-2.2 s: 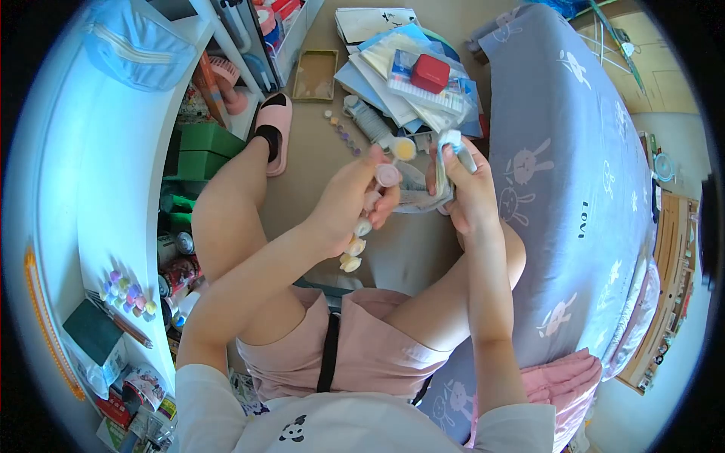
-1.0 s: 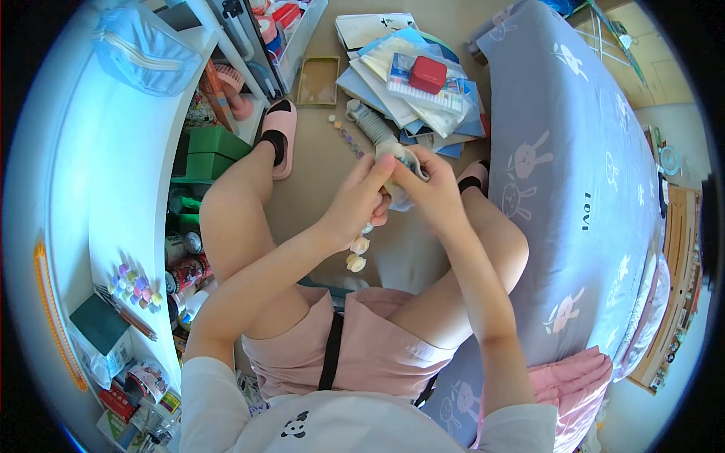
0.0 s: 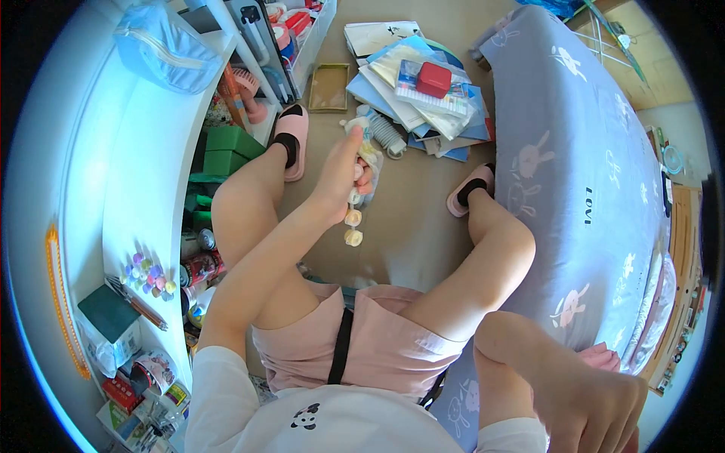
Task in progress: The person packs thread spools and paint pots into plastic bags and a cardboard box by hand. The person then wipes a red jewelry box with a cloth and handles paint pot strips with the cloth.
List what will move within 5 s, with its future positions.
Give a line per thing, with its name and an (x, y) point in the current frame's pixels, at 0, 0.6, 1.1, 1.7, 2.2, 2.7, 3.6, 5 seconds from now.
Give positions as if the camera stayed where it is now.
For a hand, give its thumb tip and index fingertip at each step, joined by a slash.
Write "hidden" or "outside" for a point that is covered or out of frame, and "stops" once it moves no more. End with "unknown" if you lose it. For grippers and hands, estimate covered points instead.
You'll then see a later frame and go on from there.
stained white and blue cloth: (367, 153) (375, 166) (381, 166) (380, 166) (384, 168) (381, 169) (380, 166) hidden
left hand: (360, 129)/(365, 150) (360, 131)/(366, 150) (368, 135)/(375, 153) (368, 137)/(373, 154) (370, 140)/(376, 161) stops
right hand: outside/(578, 442) outside outside outside unknown

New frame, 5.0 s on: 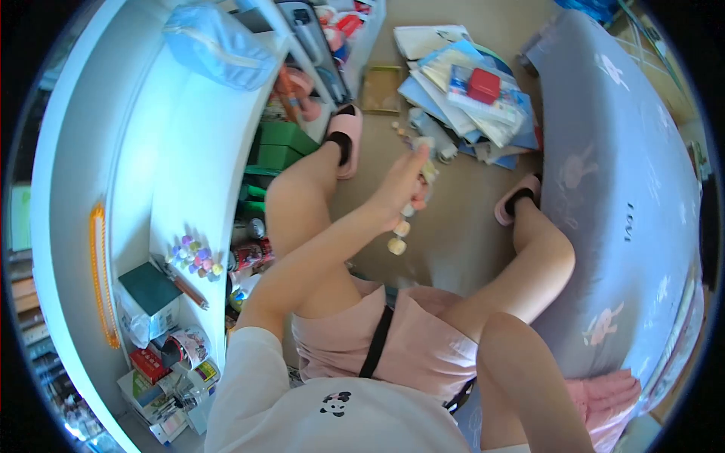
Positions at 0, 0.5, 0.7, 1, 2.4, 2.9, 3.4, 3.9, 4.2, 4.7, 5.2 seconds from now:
strip of six pastel paint pots: hidden (410, 194) (409, 194) (410, 196) (420, 196) (424, 189) (450, 165) (436, 148) (443, 161) (443, 167) (443, 168)
stained white and blue cloth: hidden (425, 165) (425, 165) (426, 167) (444, 172) (452, 180) (474, 154) (466, 163) (455, 175) (456, 168) (457, 169)

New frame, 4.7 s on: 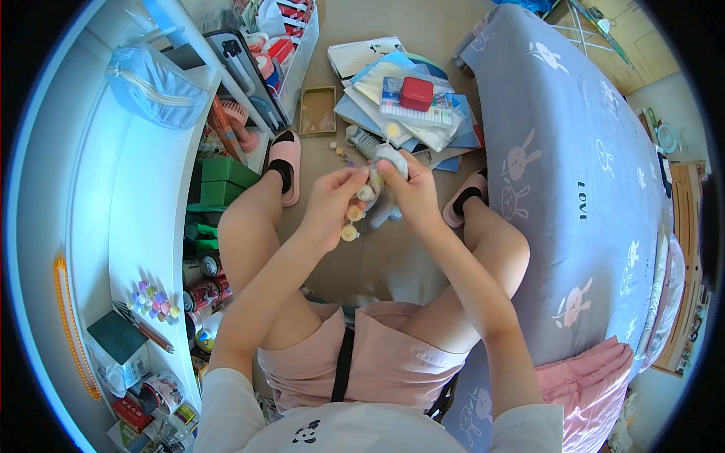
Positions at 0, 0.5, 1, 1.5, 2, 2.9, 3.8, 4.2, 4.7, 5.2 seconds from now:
strip of six pastel paint pots: (372, 182) (372, 183) (420, 147) (436, 143) (433, 145) (429, 147) (372, 129) (390, 148) (411, 149) (409, 147)
stained white and blue cloth: (386, 181) (387, 182) (431, 152) (446, 152) (442, 156) (440, 155) (401, 172) (395, 175) (403, 177) (410, 170)
left hand: (364, 172)/(371, 180) (364, 177)/(373, 181) (303, 207)/(305, 183) (304, 241)/(305, 220) (298, 246)/(301, 227) (277, 225)/(284, 208) (364, 144)/(374, 136) (377, 163)/(387, 155) (388, 168)/(395, 159) (387, 177)/(393, 167)
right hand: (377, 163)/(377, 169) (382, 162)/(380, 165) (439, 124)/(423, 128) (457, 124)/(438, 128) (453, 124)/(434, 128) (452, 124)/(433, 130) (393, 165)/(390, 158) (386, 167)/(392, 153) (412, 148)/(398, 149) (397, 159)/(398, 148)

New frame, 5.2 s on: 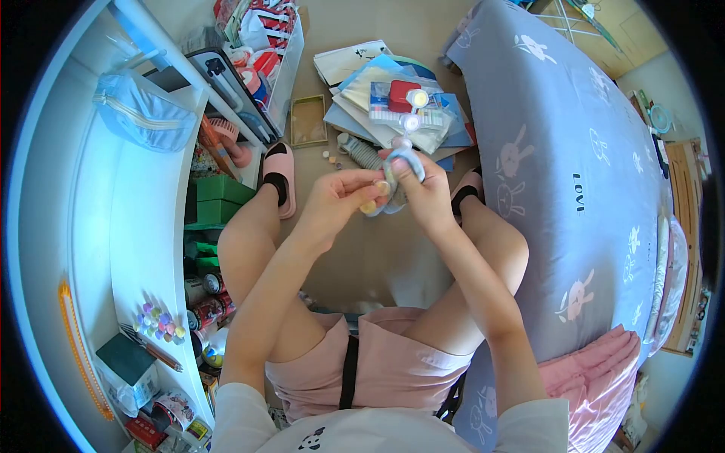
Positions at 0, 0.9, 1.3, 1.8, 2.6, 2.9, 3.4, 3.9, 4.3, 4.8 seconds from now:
strip of six pastel paint pots: (397, 156) (370, 126) (384, 133) (403, 145) (397, 139) (363, 130) (329, 170) (338, 176) (334, 176) (331, 171)
stained white and blue cloth: (400, 179) (406, 188) (389, 201) (391, 185) (395, 198) (399, 189) (390, 206) (400, 180) (398, 190) (394, 192)
left hand: (376, 188)/(383, 177) (348, 165)/(355, 150) (364, 175)/(367, 158) (377, 186)/(386, 156) (386, 198)/(383, 154) (370, 182)/(363, 151) (370, 178)/(369, 157) (369, 172)/(377, 157) (365, 171)/(373, 156) (363, 171)/(371, 158)
right hand: (386, 169)/(386, 157) (406, 161)/(408, 156) (378, 182)/(388, 169) (395, 161)/(386, 162) (396, 156)/(386, 163) (393, 159)/(389, 159) (377, 177)/(379, 158) (398, 157)/(390, 156) (395, 161)/(387, 162) (397, 158)/(385, 169)

